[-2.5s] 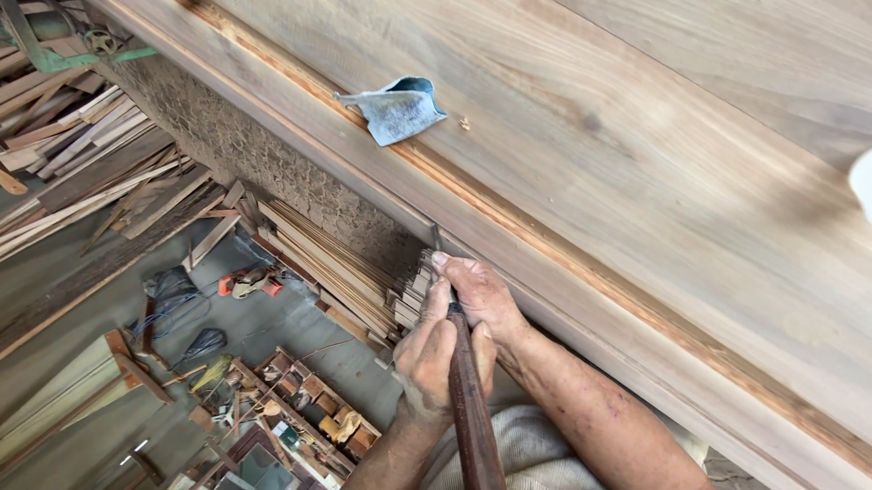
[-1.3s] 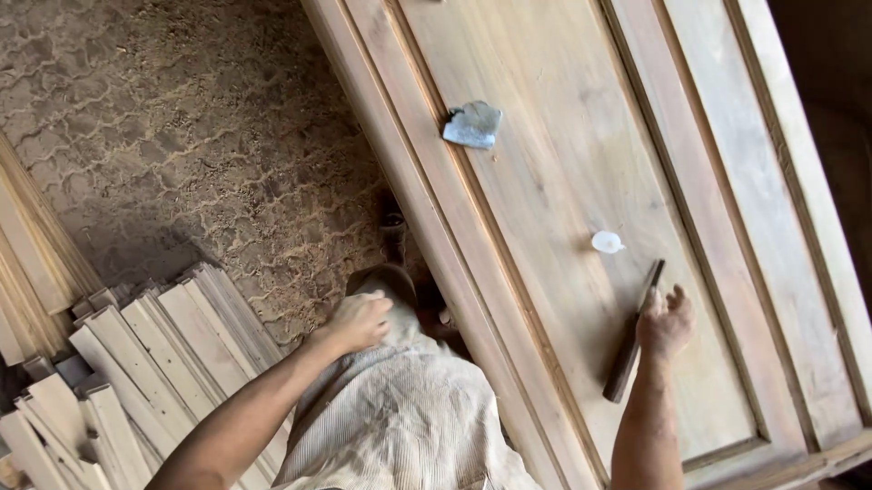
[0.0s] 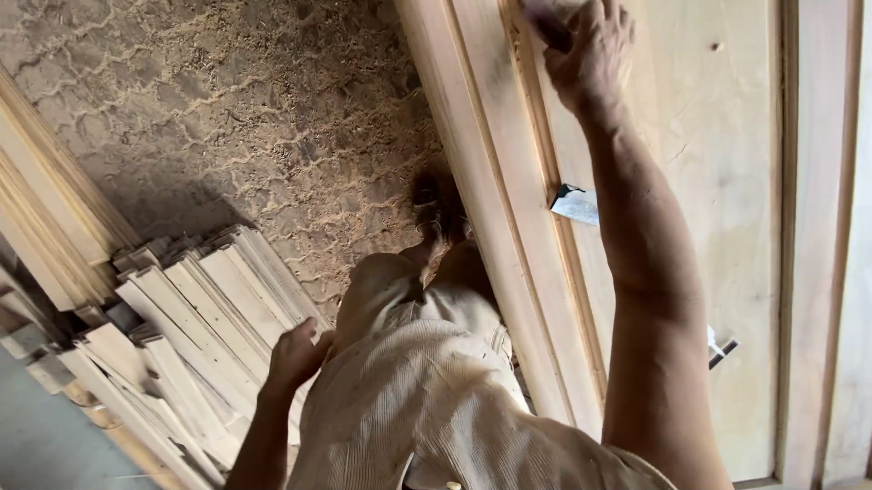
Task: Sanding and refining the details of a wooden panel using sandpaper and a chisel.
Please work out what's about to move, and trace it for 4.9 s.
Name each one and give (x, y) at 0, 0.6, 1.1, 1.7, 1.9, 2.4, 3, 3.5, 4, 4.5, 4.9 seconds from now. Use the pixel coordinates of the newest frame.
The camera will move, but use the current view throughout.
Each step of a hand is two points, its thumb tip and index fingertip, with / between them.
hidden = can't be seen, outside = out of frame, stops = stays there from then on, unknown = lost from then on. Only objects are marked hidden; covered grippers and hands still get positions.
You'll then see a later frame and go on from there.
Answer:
folded maroon sandpaper: (548, 24) (384, 330) (502, 363) (552, 368) (521, 279) (510, 222) outside (528, 286) outside outside outside
left hand: (333, 331)/(317, 323) (389, 341)/(392, 340) (373, 337)/(348, 337) (306, 339)/(294, 351) (315, 335)/(305, 341) (308, 306)/(298, 309) (253, 243)/(250, 251) (326, 286)/(323, 286) (276, 241)/(274, 249) (189, 176)/(192, 197) (170, 124)/(174, 151)
right hand: (555, 52)/(570, 29) (381, 357)/(395, 329) (494, 363)/(497, 358) (549, 358)/(558, 366) (530, 287)/(533, 292) (509, 226)/(517, 234) outside (527, 283)/(532, 285) outside outside outside

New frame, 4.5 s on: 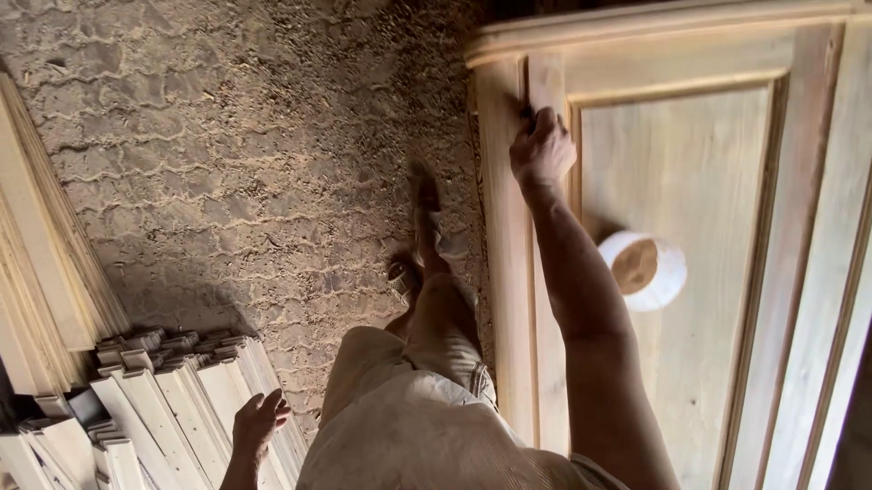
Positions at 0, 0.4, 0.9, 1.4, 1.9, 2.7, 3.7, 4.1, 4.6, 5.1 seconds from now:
folded maroon sandpaper: (527, 116) (527, 139) (520, 69) (517, 69) (525, 162) (496, 430) (536, 428) (532, 430) outside outside
left hand: (279, 389)/(267, 392) (279, 349)/(266, 356) (236, 280)/(237, 282) (291, 263)/(286, 274) (245, 228)/(238, 237) (389, 217)/(372, 203) (535, 430)/(529, 409) (532, 423)/(533, 411) outside outside
right hand: (535, 119)/(535, 134) (524, 121)/(530, 138) (529, 84)/(517, 71) (517, 93)/(521, 67) (531, 174)/(524, 158) (505, 439)/(508, 435) (493, 401)/(487, 389) (417, 458)/(412, 449) outside/(410, 486) outside

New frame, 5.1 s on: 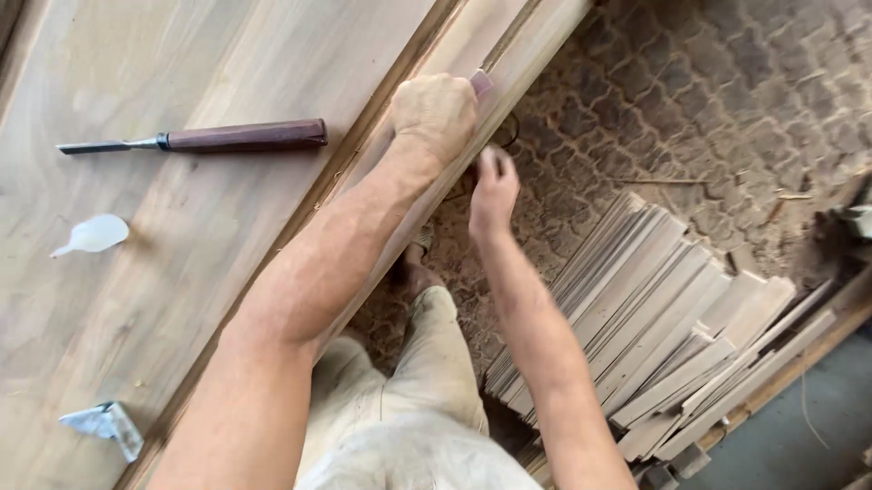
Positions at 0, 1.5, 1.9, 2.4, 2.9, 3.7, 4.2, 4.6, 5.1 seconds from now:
folded maroon sandpaper: (480, 83) outside (547, 2) (484, 98) (446, 140) (231, 429) (289, 281) (399, 100) outside
left hand: (462, 98)/(438, 132) (531, 13)/(516, 27) (516, 24)/(504, 47) (468, 95)/(452, 117) (440, 134)/(422, 168) (222, 436)/(219, 456) (320, 294)/(317, 294) (433, 155)/(412, 155) outside/(98, 2)
right hand: (485, 161)/(480, 155) outside outside outside outside outside (311, 326)/(297, 289) (411, 110)/(411, 112) outside

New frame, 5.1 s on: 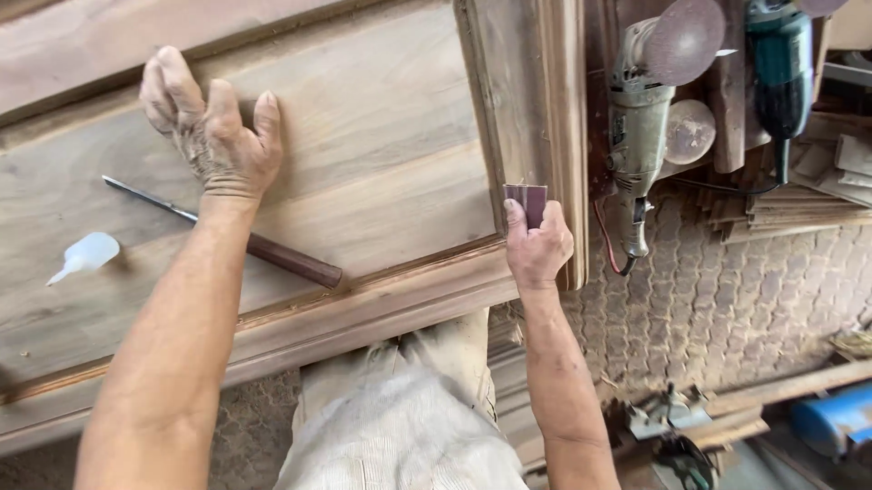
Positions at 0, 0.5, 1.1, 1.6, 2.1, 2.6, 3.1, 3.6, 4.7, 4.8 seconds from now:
folded maroon sandpaper: (526, 204) (519, 109) (520, 82) (509, 102) (510, 67) (512, 112) (536, 289) (462, 357) (520, 201) (520, 201)
small white glue bottle: (90, 253) (90, 253) (90, 253) (90, 253) (90, 253) (90, 253) (90, 253) (90, 253) (396, 145) (411, 129)
left hand: (265, 113)/(234, 112) (265, 100)/(231, 97) (266, 110)/(234, 103) (264, 93)/(225, 91) (269, 109)/(237, 109) (262, 88)/(222, 97) (260, 121)/(236, 117) (118, 316)/(28, 313) (397, 154)/(385, 142) (408, 141)/(402, 124)
right hand: (507, 203)/(533, 217) (503, 101)/(523, 104) (502, 71)/(520, 80) (495, 93)/(514, 98) (498, 71)/(515, 79) (502, 102)/(517, 103) (517, 298)/(535, 295) (445, 361)/(468, 357) (508, 208)/(526, 193) (507, 206)/(524, 193)

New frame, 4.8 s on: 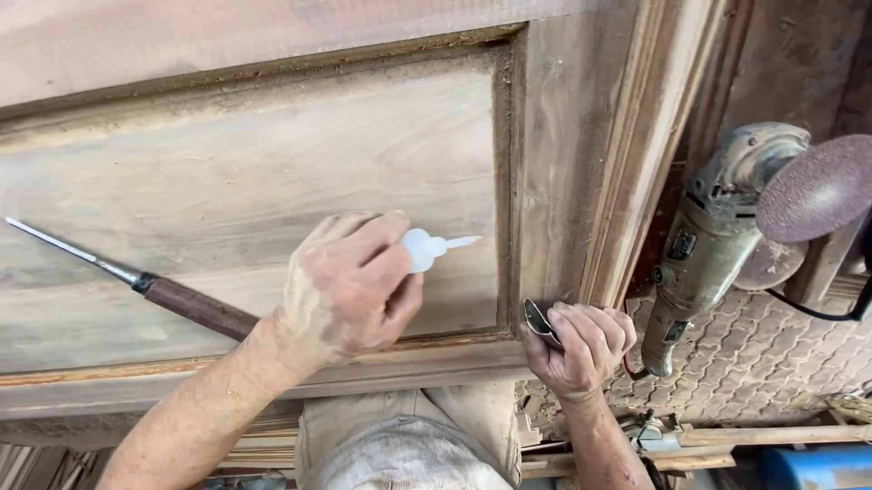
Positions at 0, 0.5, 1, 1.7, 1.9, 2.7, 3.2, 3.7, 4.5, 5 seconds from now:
folded maroon sandpaper: (541, 323) (548, 322) (546, 322) (543, 320) (542, 319) (541, 318) (546, 315) (550, 315) (287, 298) (287, 298)
small white glue bottle: (417, 250) (474, 234) (475, 245) (439, 222) (422, 226) (423, 220) (402, 228) (399, 233) outside (40, 373)
left hand: (410, 268)/(405, 252) (479, 263)/(461, 255) (479, 270)/(462, 267) (447, 246)/(432, 236) (432, 248)/(415, 246) (430, 242)/(416, 237) (412, 249)/(394, 247) (406, 252)/(387, 256) outside outside
right hand: (525, 321)/(549, 316) (523, 317)/(552, 310) (524, 317)/(550, 310) (523, 318)/(549, 309) (522, 317)/(549, 310) (524, 319)/(549, 310) (524, 317)/(551, 308) (526, 320)/(555, 308) outside/(173, 455) (31, 390)/outside

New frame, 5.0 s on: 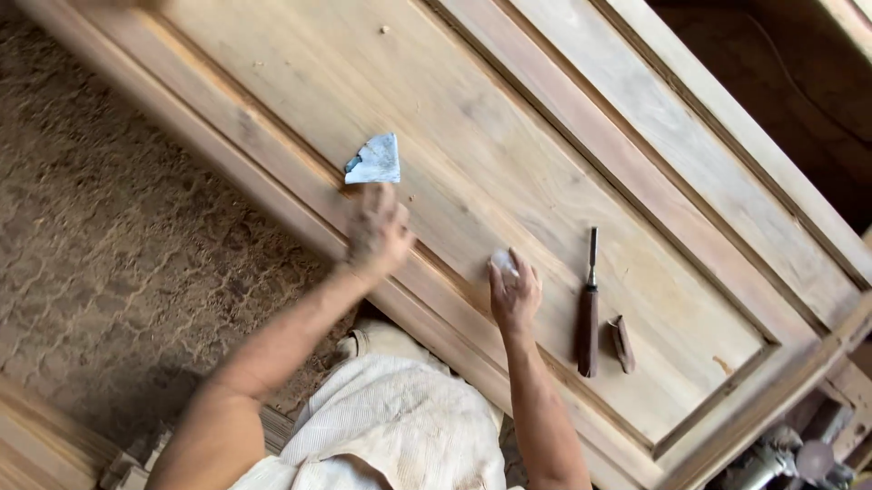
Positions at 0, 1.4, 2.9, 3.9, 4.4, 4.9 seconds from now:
light blue sandpaper: (375, 161) (636, 390) (637, 370) (680, 431) (715, 381) (724, 378)
left hand: (407, 223)/(396, 213) (690, 301)/(678, 279) (675, 294)/(652, 269) (664, 292)/(652, 268) (665, 292)/(649, 267) (668, 293)/(656, 271)
right hand: (491, 266)/(510, 249) (666, 410)/(680, 401) (687, 374)/(707, 373) (702, 430)/(705, 436) (736, 377)/(748, 390) (733, 376)/(740, 387)

